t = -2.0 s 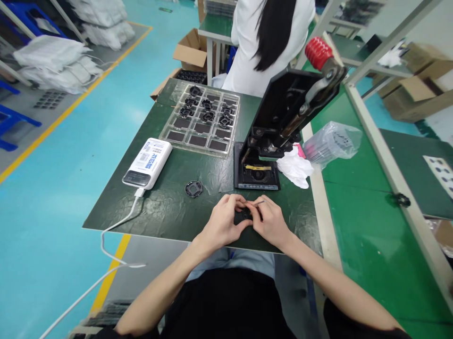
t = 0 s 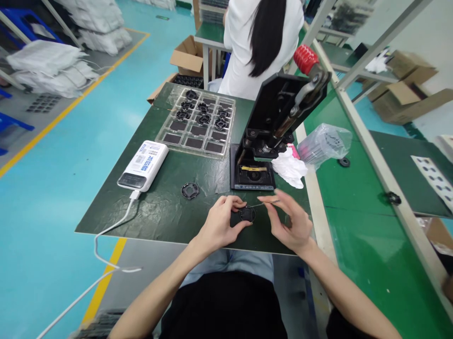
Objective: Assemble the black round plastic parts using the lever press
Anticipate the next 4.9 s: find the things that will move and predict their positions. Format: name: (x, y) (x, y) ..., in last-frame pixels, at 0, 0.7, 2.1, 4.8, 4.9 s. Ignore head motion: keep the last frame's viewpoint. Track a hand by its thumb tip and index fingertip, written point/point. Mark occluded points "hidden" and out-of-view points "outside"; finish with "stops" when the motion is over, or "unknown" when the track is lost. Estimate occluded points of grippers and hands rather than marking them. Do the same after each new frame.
black round plastic part: (244, 216) (243, 214) (255, 173) outside outside
left hand: (249, 223)/(243, 205) (246, 221)/(243, 205) (251, 184)/(242, 164) outside (305, 249)/(347, 268)
right hand: (268, 205)/(274, 191) (252, 205)/(251, 211) outside/(335, 46) (401, 187)/(420, 194) (405, 187)/(416, 195)

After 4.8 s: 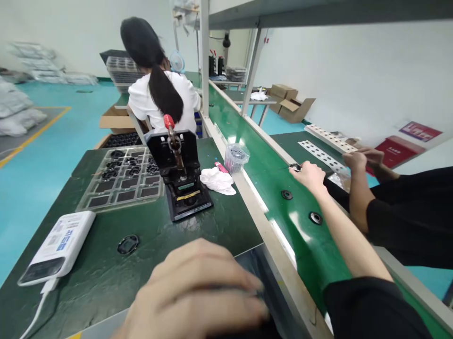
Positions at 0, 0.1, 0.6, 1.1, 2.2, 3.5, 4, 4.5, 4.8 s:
thin metal pick tool: hidden hidden hidden (243, 239) (203, 187) (209, 217) (208, 218) (203, 225) (201, 224)
black round plastic part: (295, 168) (301, 165) (217, 176) stops
black round plastic part: (287, 195) (287, 195) (292, 200) (234, 214) (198, 243) (198, 240) (197, 243) stops
left hand: (201, 314)/(221, 312) (203, 249)/(226, 247) (196, 242)/(205, 244) (193, 246)/(200, 236) (200, 251)/(195, 229) (200, 247)/(191, 232) (198, 248)/(190, 229) stops
right hand: (290, 170)/(302, 169) (295, 168)/(304, 170) (288, 199)/(295, 198) (240, 219)/(235, 218) (191, 190)/(192, 199) (197, 226)/(197, 231) (198, 227)/(198, 232) (195, 229)/(193, 235) (194, 229)/(194, 236)

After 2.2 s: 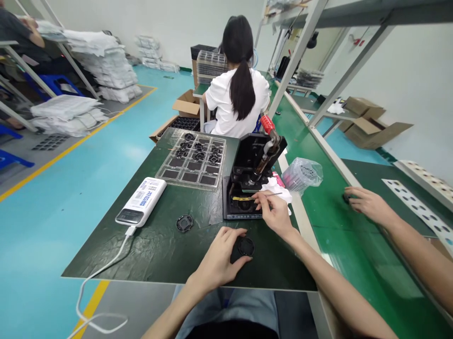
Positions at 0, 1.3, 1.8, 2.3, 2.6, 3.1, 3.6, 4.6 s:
thin metal pick tool: (270, 195) (265, 227) (263, 229) (258, 234) (255, 231) (281, 230) (251, 237) (252, 229)
right hand: (258, 194)/(252, 202) (251, 232)/(248, 236) (251, 233)/(249, 238) (248, 234)/(245, 239) (248, 234)/(245, 240) (277, 229)/(264, 216) (263, 238)/(251, 228) (248, 235)/(246, 240)

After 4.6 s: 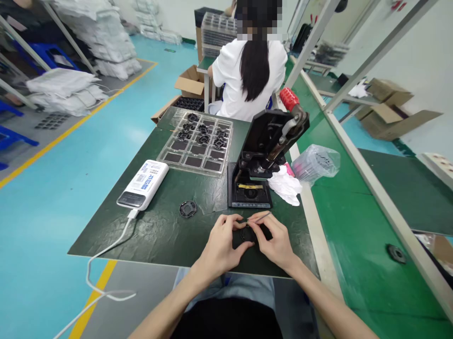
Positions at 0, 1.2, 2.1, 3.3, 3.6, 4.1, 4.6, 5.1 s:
thin metal pick tool: (258, 218) (259, 224) (251, 225) hidden hidden (300, 227) hidden hidden
black round plastic part: (243, 235) (243, 238) (241, 239) (249, 193) stops
red-handled press lever: (289, 99) (289, 99) (289, 99) (286, 101) (324, 73) (292, 163) (287, 98) (287, 98)
left hand: (246, 242)/(243, 223) (245, 242)/(242, 223) (243, 241)/(241, 226) (246, 203)/(241, 185) (248, 202)/(236, 185) (248, 203)/(235, 189) (238, 192)/(233, 186) (221, 145)/(213, 140)
right hand: (253, 224)/(251, 229) (252, 226)/(247, 229) (248, 229)/(243, 233) (299, 77)/(288, 96) (304, 52)/(286, 76) (287, 184)/(287, 179) (359, 67)/(321, 99) (245, 191)/(260, 191)

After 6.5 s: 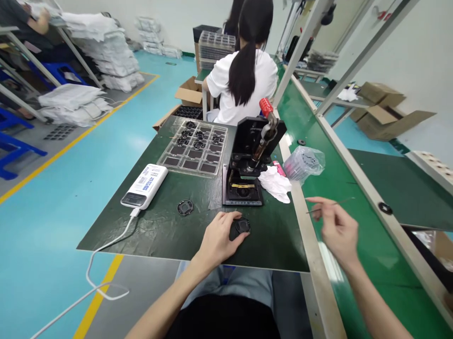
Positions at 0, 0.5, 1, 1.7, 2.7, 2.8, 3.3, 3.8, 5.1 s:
thin metal pick tool: (316, 210) (284, 198) (271, 195) (249, 185) (260, 221) (257, 222) (253, 185) (252, 215) (271, 227)
black round plastic part: (241, 226) (239, 232) (234, 232) stops
left hand: (244, 233)/(242, 218) (248, 239)/(236, 212) (246, 244)/(236, 214) (237, 247)/(236, 216) (238, 245)/(234, 218) (238, 245)/(234, 218) (239, 245)/(234, 217) (239, 245)/(234, 217) (239, 244)/(232, 223)
right hand: (325, 203)/(312, 213) (274, 199)/(269, 200) (264, 195)/(262, 197) (248, 184)/(245, 187) (247, 224)/(246, 229) (246, 223)/(245, 228) (247, 183)/(247, 188) (242, 216)/(241, 221) (267, 219)/(256, 210)

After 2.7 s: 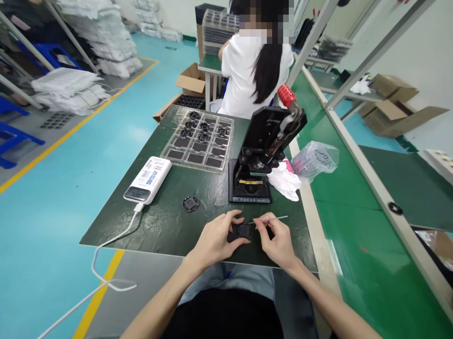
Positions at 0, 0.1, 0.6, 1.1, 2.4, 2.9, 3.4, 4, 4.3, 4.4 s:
thin metal pick tool: (269, 219) (266, 221) (262, 182) (262, 214) (283, 226) (256, 220) (253, 222) (254, 220) (257, 217) (281, 210)
right hand: (256, 222)/(255, 227) (255, 221)/(253, 226) (257, 179)/(255, 184) (252, 214)/(250, 219) (278, 218)/(267, 208) (266, 221)/(258, 216) (264, 223)/(255, 217) (250, 223)/(249, 228) (255, 218)/(254, 226) (266, 213)/(263, 219)

